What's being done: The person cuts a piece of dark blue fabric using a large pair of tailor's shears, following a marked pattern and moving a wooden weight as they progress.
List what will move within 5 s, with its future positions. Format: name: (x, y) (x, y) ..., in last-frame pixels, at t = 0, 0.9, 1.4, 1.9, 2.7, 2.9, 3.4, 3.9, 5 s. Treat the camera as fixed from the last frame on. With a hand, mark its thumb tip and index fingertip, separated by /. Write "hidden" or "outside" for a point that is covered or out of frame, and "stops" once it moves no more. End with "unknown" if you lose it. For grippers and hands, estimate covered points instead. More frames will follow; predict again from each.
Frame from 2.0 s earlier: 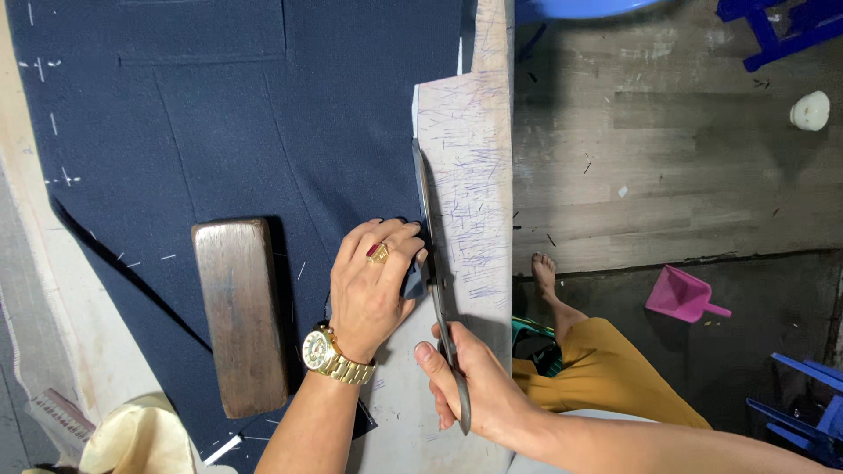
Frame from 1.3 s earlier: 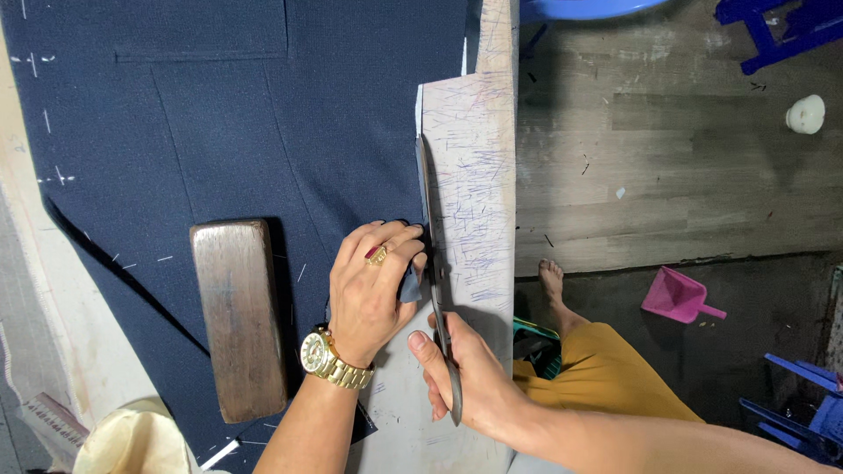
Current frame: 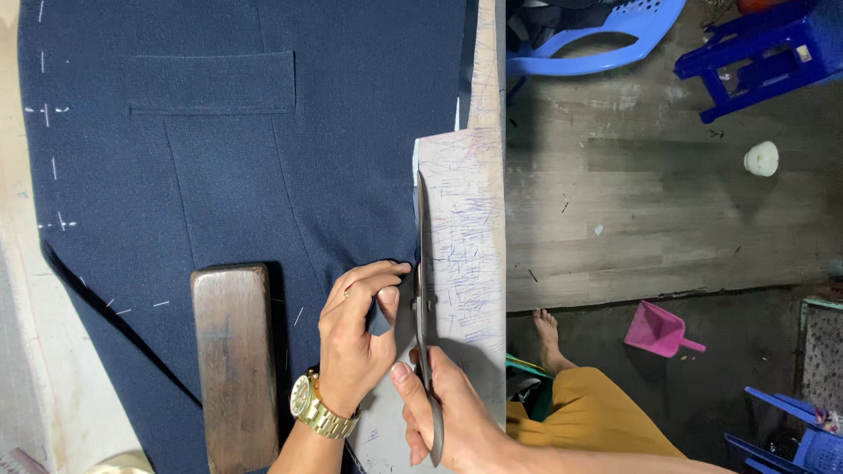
large metal tailor's shears: (423, 305) (420, 294) (416, 288) (413, 284) (410, 277) (408, 277) (410, 278) (476, 288) outside
thick dark wooden weight: (236, 371) (236, 371) (236, 371) (236, 371) (236, 371) (236, 371) (236, 371) (236, 371) (276, 334)
dark blue fabric jacket panel: (257, 191) (263, 195) (263, 196) (263, 196) (265, 193) (265, 191) (266, 192) (277, 190) (277, 190)
left hand: (387, 289)/(398, 285) (378, 288)/(393, 283) (359, 294)/(389, 281) (358, 292)/(387, 280) (353, 291)/(383, 274) (353, 290)/(383, 270) (352, 292)/(381, 269) (392, 301)/(394, 270) (308, 343)/(243, 341)
right hand: (394, 364)/(403, 378) (392, 354)/(398, 365) (388, 341)/(395, 358) (383, 336)/(390, 356) (378, 322)/(382, 343) (377, 319)/(379, 342) (375, 321)/(380, 345) (451, 319)/(445, 362) outside

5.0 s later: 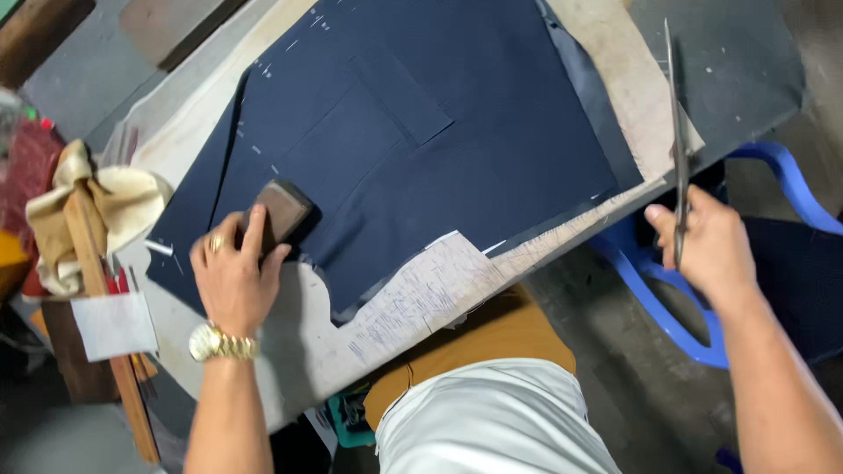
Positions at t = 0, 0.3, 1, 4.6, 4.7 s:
large metal tailor's shears: (681, 151) (673, 84) (656, 57) stops
thick dark wooden weight: (270, 226) (237, 361) stops
left hand: (283, 243)/(259, 209) (251, 333)/(230, 320) (405, 214)/(416, 177) unknown
right hand: (649, 211)/(661, 222) (654, 143)/(666, 147) (485, 171)/(464, 154) unknown

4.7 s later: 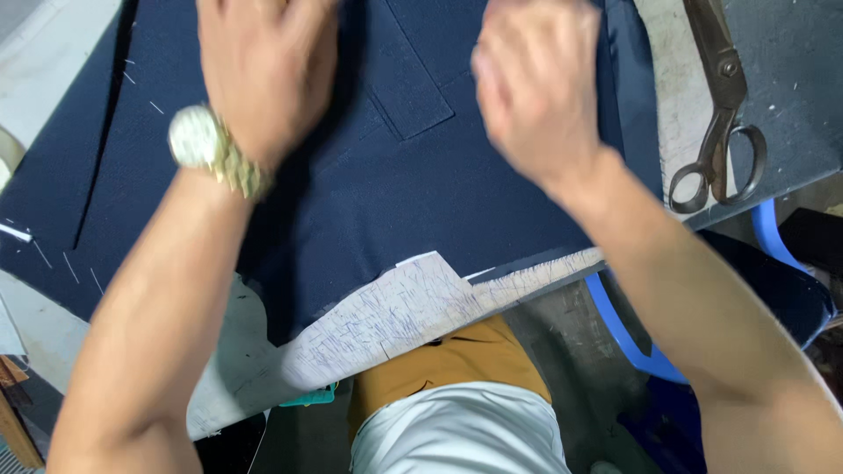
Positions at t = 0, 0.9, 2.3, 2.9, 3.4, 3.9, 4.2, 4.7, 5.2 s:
large metal tailor's shears: (726, 75) (726, 75) (726, 75) (726, 75) (726, 75) (726, 75) (726, 75) (714, 172) (453, 386)
right hand: (479, 55)/(486, 43) (410, 318)/(402, 306) (432, 280)/(425, 273) (431, 182)/(424, 182) (477, 229)/(465, 231) (503, 244)/(485, 247) (669, 188)/(671, 175) (690, 225)/(718, 212) (467, 443)/(456, 408)

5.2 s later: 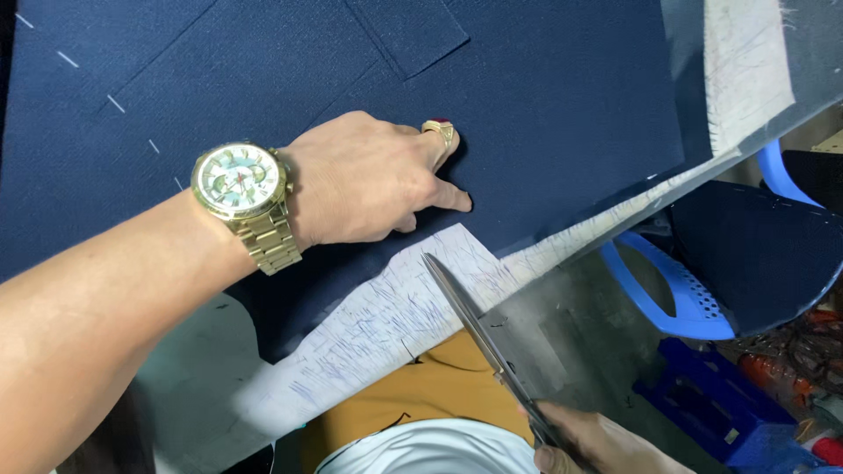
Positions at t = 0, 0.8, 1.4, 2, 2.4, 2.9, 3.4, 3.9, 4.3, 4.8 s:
large metal tailor's shears: (507, 375) (474, 367) (485, 353) (500, 379) (491, 364) (490, 355) (488, 353) (550, 412) (457, 408) (407, 406)
left hand: (412, 219)/(467, 204) (421, 200)/(468, 207) (417, 211)/(469, 207) (420, 202)/(466, 206) (413, 193)/(463, 208) (415, 191)/(465, 209) (414, 189)/(464, 208) (403, 215)/(464, 194) (410, 220)/(469, 191) (412, 222)/(468, 200)
right hand: (531, 445)/(501, 403) (488, 450)/(492, 423) (490, 429)/(507, 381) (529, 446)/(509, 428) (518, 437)/(499, 427) (506, 436)/(505, 425) (499, 436)/(503, 403) outside (404, 468)/(392, 441) (343, 465)/(326, 428)

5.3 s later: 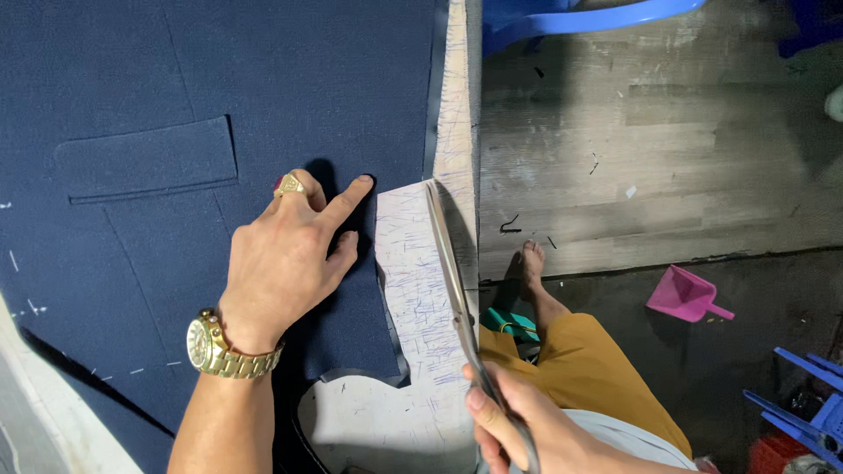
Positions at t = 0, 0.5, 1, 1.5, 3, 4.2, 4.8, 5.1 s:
large metal tailor's shears: (464, 323) (426, 308) (419, 296) (419, 297) (496, 266) outside stops
dark blue fabric jacket panel: (217, 250) (217, 250) (217, 250) (217, 250) (217, 250) (204, 257) (162, 384) (233, 324)
left hand: (350, 236)/(363, 182) (348, 235)/(362, 180) (346, 235)/(361, 181) (347, 234)/(361, 180) (333, 258)/(332, 210) outside outside outside
right hand: (467, 395)/(451, 382) (404, 373)/(406, 374) (389, 356)/(397, 366) (386, 356)/(394, 369) (480, 344)/(478, 332) outside outside (375, 8)/(341, 18)

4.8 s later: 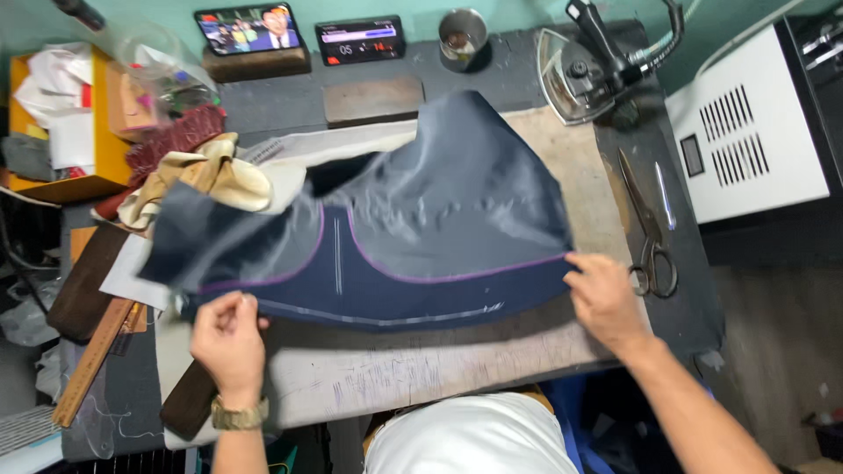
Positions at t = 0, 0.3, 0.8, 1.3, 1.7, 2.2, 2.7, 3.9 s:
dark blue fabric jacket panel: (389, 234) (396, 256) (405, 251) (404, 242) stops
left hand: (247, 300)/(239, 298) (265, 334)/(266, 331) (404, 286)/(381, 256) (427, 245)/(411, 216) (392, 223)/(391, 201) (395, 228)/(404, 208) (435, 240)/(430, 213) (435, 230)/(432, 204)
right hand: (581, 286)/(568, 279) (567, 324)/(559, 308) (495, 260)/(506, 238) (528, 179)/(538, 164) (501, 180)/(508, 169) (432, 250)/(433, 243) (443, 237)/(442, 225) (442, 228)/(440, 218)

